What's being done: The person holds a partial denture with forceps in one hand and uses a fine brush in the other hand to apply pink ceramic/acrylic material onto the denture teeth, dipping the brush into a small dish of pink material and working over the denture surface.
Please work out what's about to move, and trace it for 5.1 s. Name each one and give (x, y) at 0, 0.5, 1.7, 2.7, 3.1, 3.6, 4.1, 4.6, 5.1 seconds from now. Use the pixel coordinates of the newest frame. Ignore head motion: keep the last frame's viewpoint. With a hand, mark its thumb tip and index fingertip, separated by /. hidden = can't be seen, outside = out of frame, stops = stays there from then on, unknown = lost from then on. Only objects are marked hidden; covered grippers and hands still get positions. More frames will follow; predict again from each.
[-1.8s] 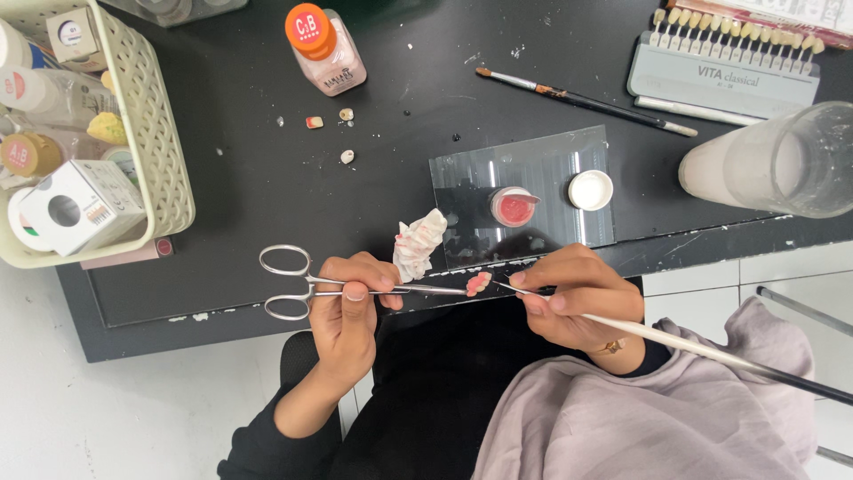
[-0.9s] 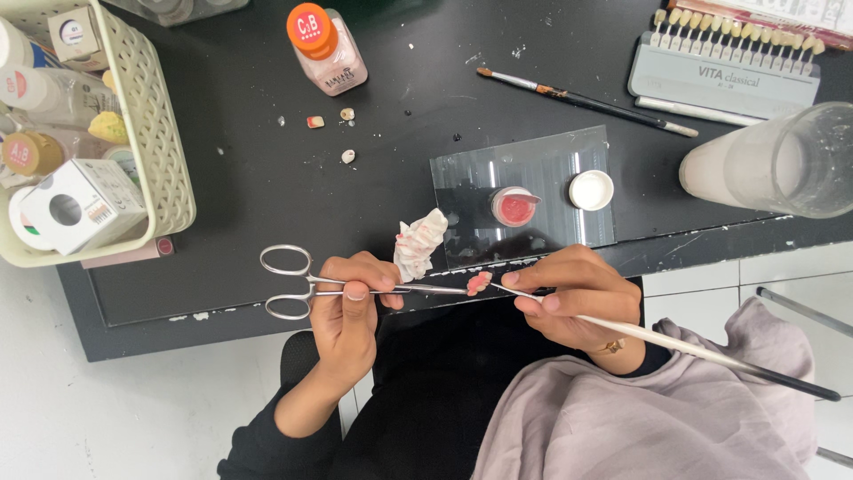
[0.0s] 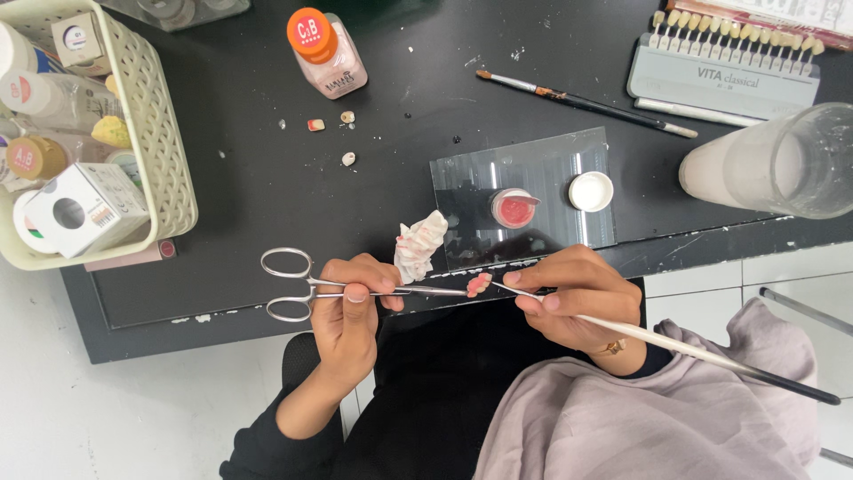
fine brush with long white, black-tipped handle: (664, 340) (669, 340) (648, 336) (695, 255) (695, 258) (659, 321) stops
right hand: (517, 296)/(547, 298) (522, 293)/(553, 297) (519, 301)/(553, 299) (569, 215)/(606, 206) (573, 214)/(608, 203) (537, 303)/(572, 292) (520, 300)/(558, 299) stops

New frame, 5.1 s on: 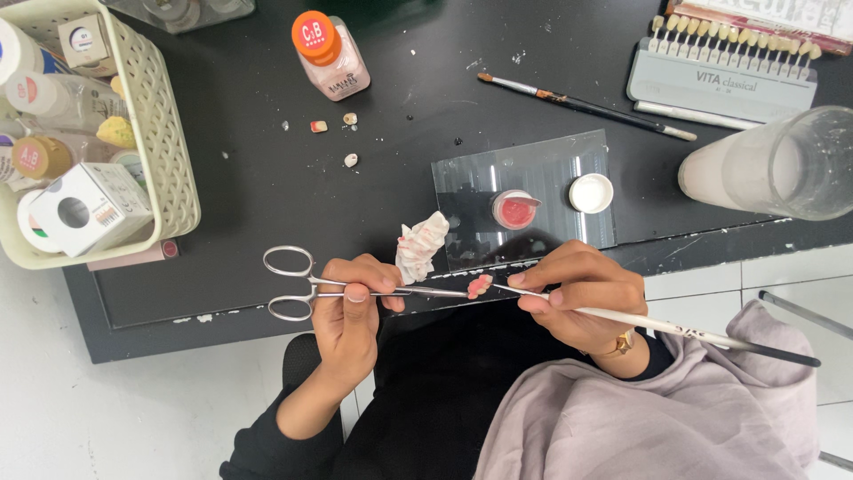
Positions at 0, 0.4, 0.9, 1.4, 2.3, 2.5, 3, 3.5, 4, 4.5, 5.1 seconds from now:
fine brush with long white, black-tipped handle: (654, 324) (656, 327) (654, 328) (656, 327) (652, 332) (657, 333) (652, 330) (660, 330) (642, 336) stops

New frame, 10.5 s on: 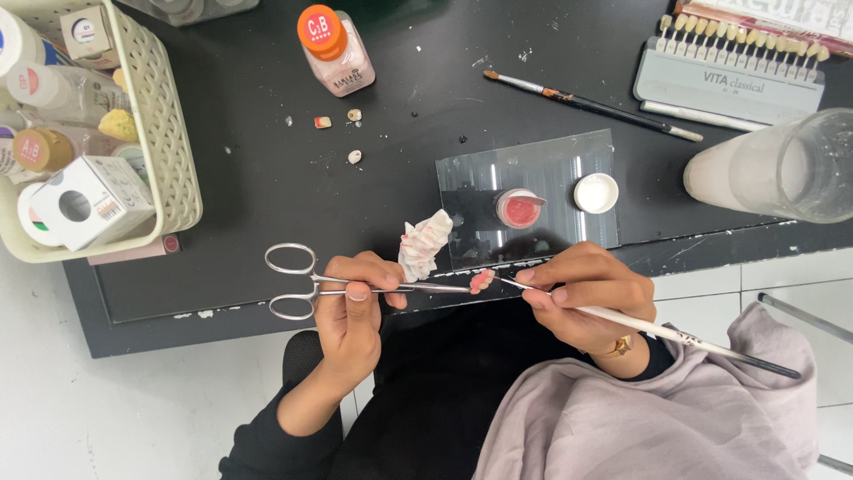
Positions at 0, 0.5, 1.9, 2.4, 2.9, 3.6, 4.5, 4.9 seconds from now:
steel locking forceps: (377, 287) (370, 284) (374, 281) (365, 284) (365, 275) stops
pink partial denture: (481, 281) (478, 272) (478, 249) (471, 293) stops
fine brush with long white, black-tipped handle: (646, 325) (675, 291) (699, 261) (708, 273) (693, 265) (635, 307) (625, 325) (625, 324)
left hand: (357, 290)/(385, 283) (350, 291)/(378, 283) (379, 289)/(387, 274) (366, 286)/(377, 281) (341, 272)/(380, 267) (347, 262)/(367, 264) (353, 271)/(371, 269) (354, 270)/(372, 269)
right hand: (529, 287)/(564, 290) (568, 251)/(608, 245) (575, 213)/(612, 211) (596, 220)/(644, 222) (601, 236)/(648, 227) (548, 291)/(587, 279) (525, 300)/(563, 292) (525, 302)/(563, 294)

